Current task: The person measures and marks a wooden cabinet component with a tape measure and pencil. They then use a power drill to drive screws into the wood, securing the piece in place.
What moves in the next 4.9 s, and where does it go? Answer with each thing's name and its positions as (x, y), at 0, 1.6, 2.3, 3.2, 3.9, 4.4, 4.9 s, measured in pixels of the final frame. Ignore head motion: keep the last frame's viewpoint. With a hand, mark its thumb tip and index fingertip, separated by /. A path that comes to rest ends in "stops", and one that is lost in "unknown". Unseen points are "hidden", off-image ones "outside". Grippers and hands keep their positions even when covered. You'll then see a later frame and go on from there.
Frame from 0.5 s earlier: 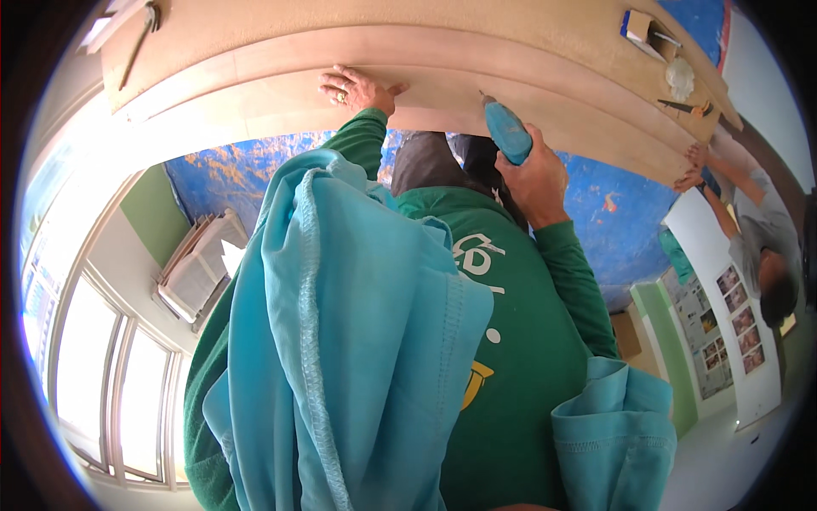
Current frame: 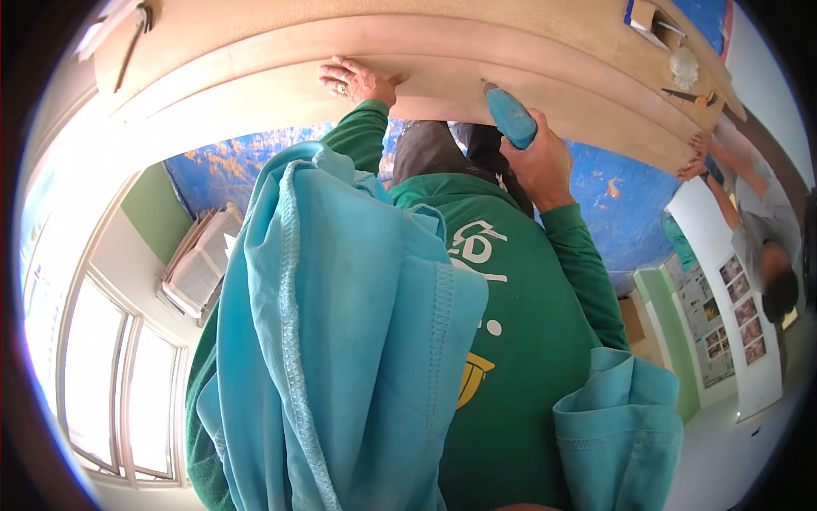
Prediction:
teal corded power drill: (511, 116) (478, 319) (427, 305) (437, 291) stops
right hand: (507, 140)/(528, 111) (466, 308)/(461, 300) (421, 291)/(426, 288) (402, 201)/(395, 198) outside unknown

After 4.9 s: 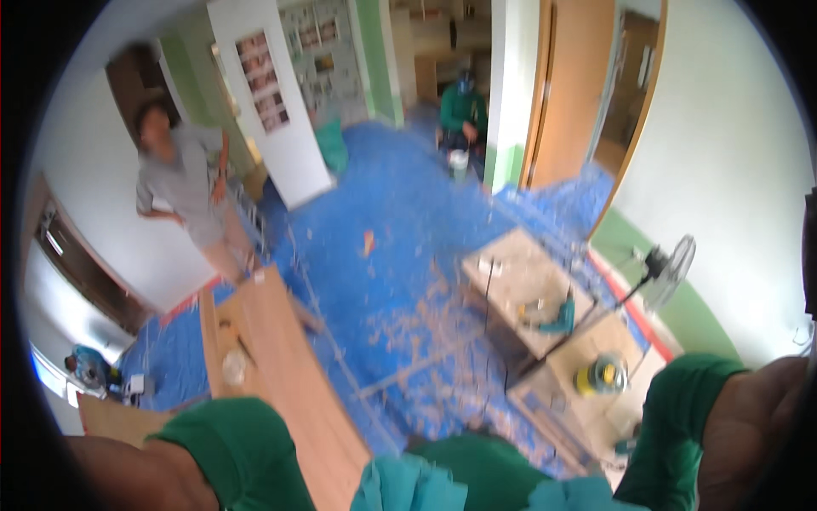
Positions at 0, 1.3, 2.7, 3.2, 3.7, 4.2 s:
teal circular saw: (628, 443) hidden (645, 440) (628, 452) (540, 395) (458, 309)
left hand: (147, 506)/(119, 442) (217, 495)/(198, 452) outside outside outside outside

